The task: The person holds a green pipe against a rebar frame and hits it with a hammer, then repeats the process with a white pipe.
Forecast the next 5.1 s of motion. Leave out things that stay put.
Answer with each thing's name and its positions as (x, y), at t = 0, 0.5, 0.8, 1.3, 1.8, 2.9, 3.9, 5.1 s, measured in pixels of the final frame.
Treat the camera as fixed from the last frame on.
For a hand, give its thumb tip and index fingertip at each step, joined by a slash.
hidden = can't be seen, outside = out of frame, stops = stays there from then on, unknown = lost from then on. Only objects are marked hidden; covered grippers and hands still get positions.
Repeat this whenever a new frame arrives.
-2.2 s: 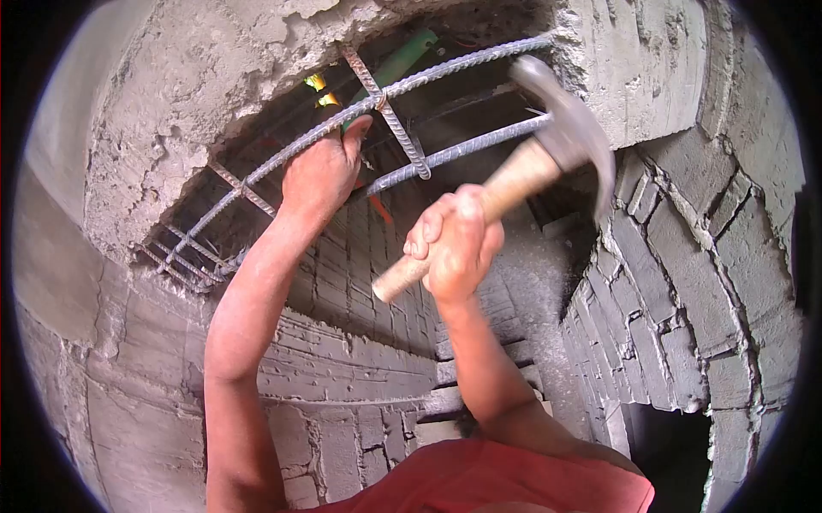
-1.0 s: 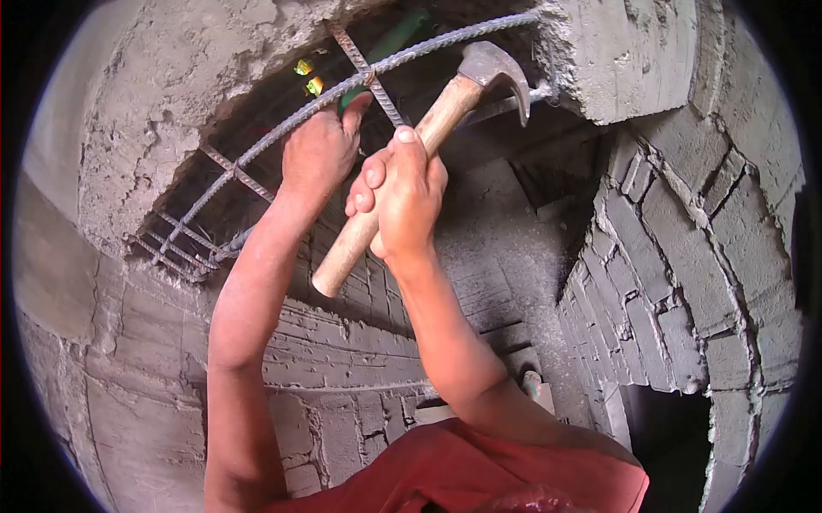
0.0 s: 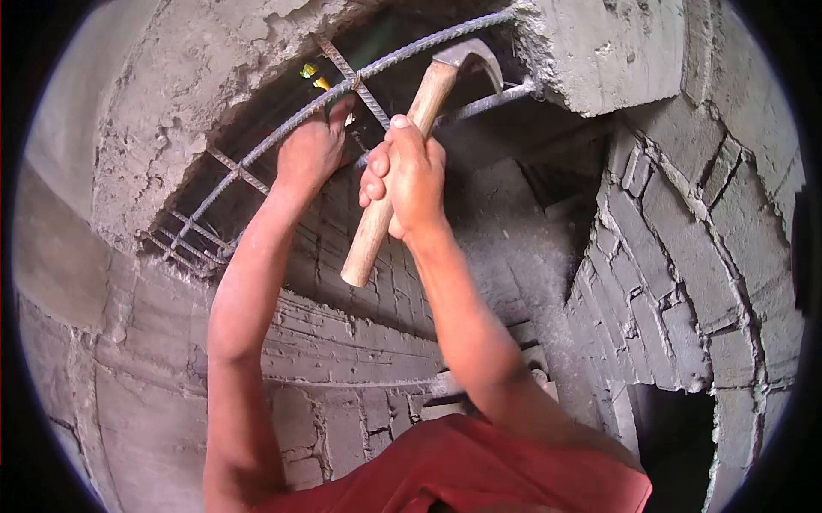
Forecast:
claw hammer with wooden handle: (417, 128) (475, 165) (459, 153) (404, 138) (460, 195) (477, 215) (538, 293) (590, 334)
green pipe: (372, 67) (375, 72) (373, 62) (378, 61) (384, 61) (382, 58) (354, 101) (322, 84)
left hand: (348, 106)/(331, 106) (361, 105)/(343, 99) (356, 100)/(332, 101) (347, 107)/(329, 102) (359, 99)/(344, 95) (355, 99)/(349, 95) (333, 123)/(321, 116) (297, 129)/(296, 126)
right hand: (399, 115)/(391, 141) (464, 154)/(444, 173) (443, 140)/(411, 170) (390, 135)/(381, 160) (443, 190)/(427, 201) (441, 214)/(438, 219) (514, 301)/(521, 306) (578, 348)/(585, 349)

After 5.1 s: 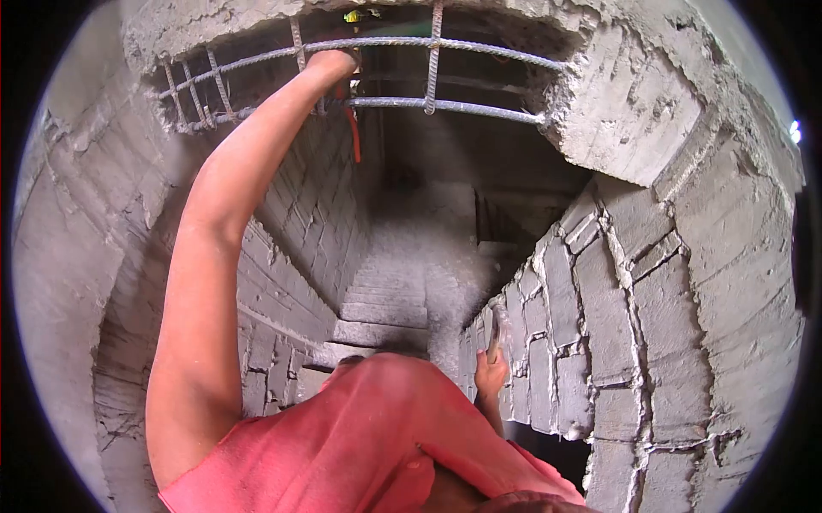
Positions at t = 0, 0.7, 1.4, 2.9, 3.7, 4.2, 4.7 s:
claw hammer with wooden handle: (496, 340) (489, 357) (480, 333) (520, 123) hidden hidden (486, 323)
green pipe: (392, 32) hidden hidden (450, 80) hidden hidden (443, 296)
left hand: (351, 52)/(348, 50) (355, 41)/(348, 34) (365, 59)/(352, 52) (408, 90)/(429, 78) unknown
right hand: (482, 348)/(487, 352) (477, 365)/(481, 373) (467, 341)/(474, 349) (478, 95)/(511, 77) unknown

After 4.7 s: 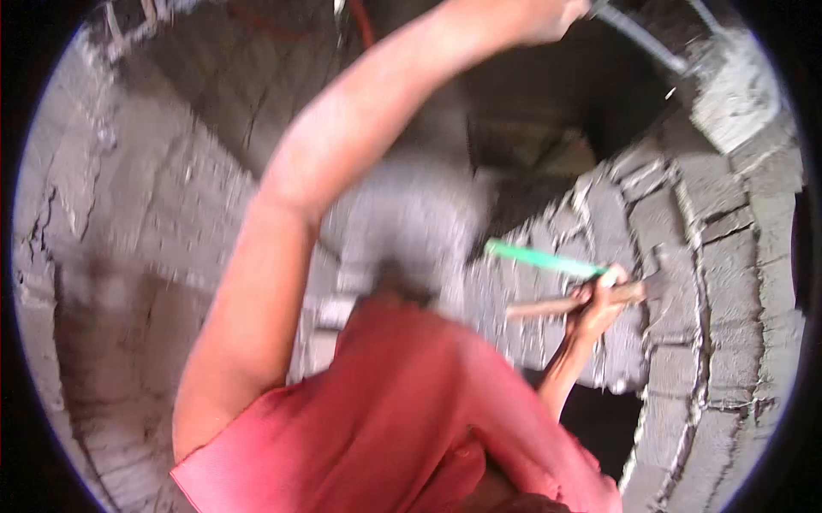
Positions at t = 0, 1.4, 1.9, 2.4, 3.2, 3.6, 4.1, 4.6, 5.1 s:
claw hammer with wooden handle: (610, 298) (559, 212) (559, 220) (561, 241) (561, 290) (559, 268) (616, 219) (679, 75) (682, 95)
green pipe: (550, 260) (522, 26) (532, 28) (585, 91) (602, 66) (621, 30) (645, 24) (643, 15) (641, 9)
left hand: outside (513, 41)/(499, 34) (534, 38)/(522, 23) (579, 88)/(588, 76) (582, 74)/(584, 57) (599, 40)/(596, 28) (622, 39)/(610, 35) (629, 29)/(620, 34) (622, 22)/(619, 22)
right hand: (608, 269)/(609, 270) (557, 209)/(551, 201) (563, 217)/(554, 207) (555, 229)/(555, 231) (557, 275)/(560, 280) (551, 254)/(558, 257) (592, 219)/(593, 193) (667, 82)/(649, 79) (665, 98)/(652, 92)

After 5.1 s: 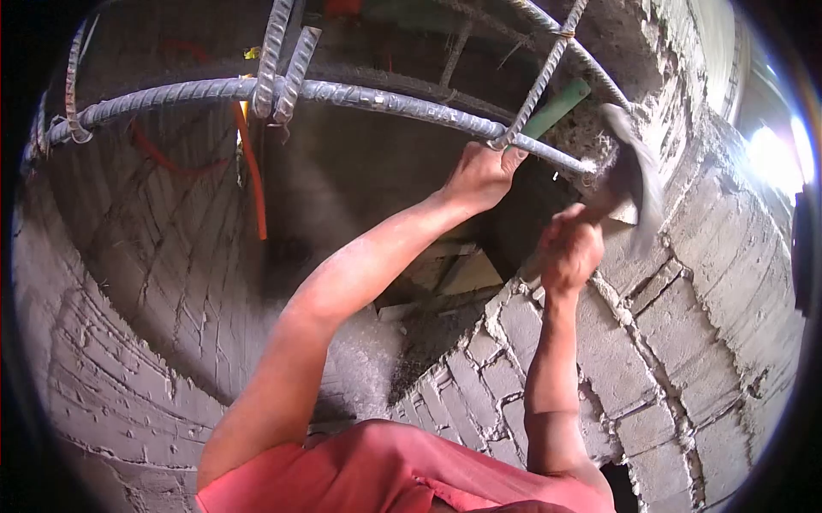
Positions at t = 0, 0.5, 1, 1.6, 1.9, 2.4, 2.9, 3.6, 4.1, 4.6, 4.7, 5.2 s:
claw hammer with wooden handle: (601, 205) (642, 271) (641, 243) (648, 272) (622, 368) (631, 230) (648, 300) (620, 293) (628, 290) (571, 210) (596, 237) (650, 265)
green pipe: (546, 117) (544, 117) (531, 123) (559, 140) (559, 137) (561, 136) (562, 136) (531, 180) (546, 166) (550, 165) (560, 151) (559, 151)
left hand: (526, 140)/(520, 141) (522, 141)/(518, 139) (512, 153)/(500, 150) (541, 167)/(531, 157) (540, 165)/(532, 152) (544, 165)/(537, 148) (545, 163)/(532, 160) (516, 206)/(503, 198) (527, 189)/(513, 194) (540, 179)/(519, 188) stops
right hand: (585, 219)/(565, 212) (621, 262)/(598, 231) (628, 263)/(600, 227) (646, 298)/(606, 259) (595, 389)/(604, 316) (621, 243)/(591, 227) (618, 304)/(598, 266) (599, 317)/(574, 279) (609, 307)/(584, 273) (562, 229)/(539, 233) (570, 258)/(548, 242) (630, 282)/(601, 248)

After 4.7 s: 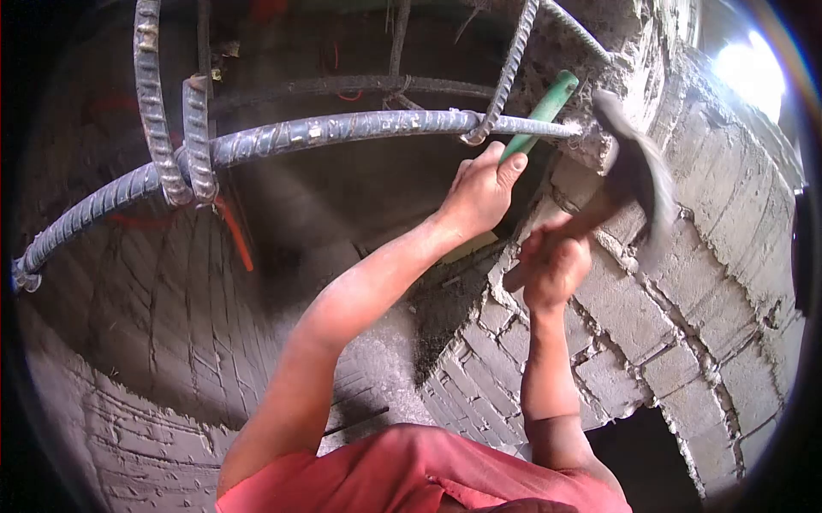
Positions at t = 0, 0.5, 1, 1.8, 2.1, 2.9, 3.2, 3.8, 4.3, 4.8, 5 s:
claw hammer with wooden handle: (597, 212) (662, 239) (684, 290) (592, 165) (576, 153) (624, 292) (629, 266) (678, 303) (655, 231) (678, 302) (640, 216)
green pipe: (539, 118) (539, 118) (518, 119) (530, 97) (521, 93) (538, 103) (549, 106) (552, 99) stops
left hand: (525, 153)/(507, 168) (524, 152)/(506, 164) (507, 154)/(493, 159) (514, 127)/(503, 152) (510, 124)/(499, 149) (515, 137)/(497, 131) (520, 132)/(502, 128) (533, 139)/(521, 127) (533, 130)/(520, 130) (542, 133)/(522, 135) (547, 135)/(529, 138)
right hand: (574, 243)/(546, 222) (643, 263)/(605, 224) (655, 317)/(630, 243) (584, 191)/(558, 200) (572, 173)/(552, 191) (592, 300)/(572, 270) (600, 276)/(578, 242) (661, 324)/(646, 258) (638, 258)/(596, 217) (664, 321)/(651, 255) (631, 219)/(595, 198)

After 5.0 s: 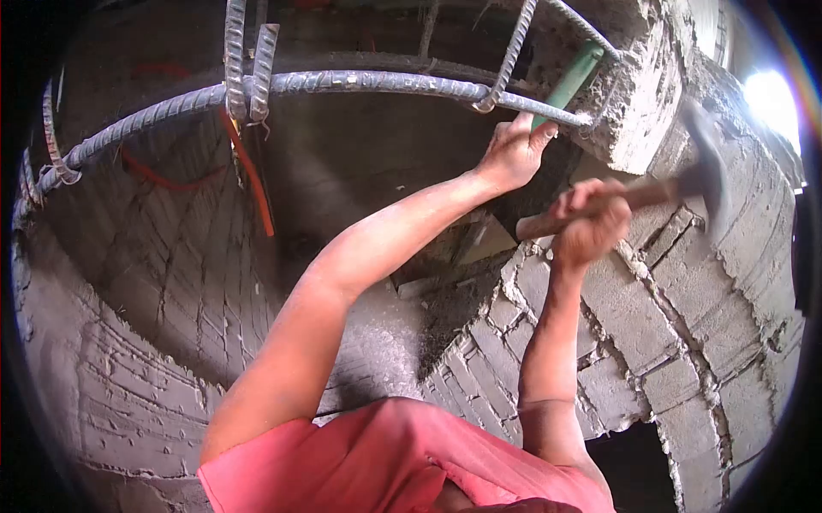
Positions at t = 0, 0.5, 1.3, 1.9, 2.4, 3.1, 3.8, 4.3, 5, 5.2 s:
claw hammer with wooden handle: (640, 196) (650, 216) (610, 190) (647, 176) (637, 133) (688, 162) (673, 177) (626, 76) (661, 170) (674, 250)
green pipe: (565, 88) (571, 97) (546, 68) (544, 66) (551, 60) (547, 63) (545, 66) (543, 73) (520, 114) (519, 109)
left hand: (557, 121)/(543, 126) (564, 129)/(552, 121) (535, 105)/(521, 106) (535, 101)/(532, 101) (541, 97)/(536, 106) (540, 95)/(538, 106) (534, 92)/(533, 110) (536, 95)/(533, 112) (513, 133)/(500, 150) (511, 145)/(495, 155)
right hand: (630, 196)/(598, 178) (638, 234)/(603, 200) (588, 209)/(566, 187) (640, 163)/(623, 171) (628, 139)/(638, 131) (651, 132)/(653, 111) (643, 145)/(649, 130) (630, 109)/(638, 108) (650, 196)/(649, 183) (651, 272)/(635, 245)

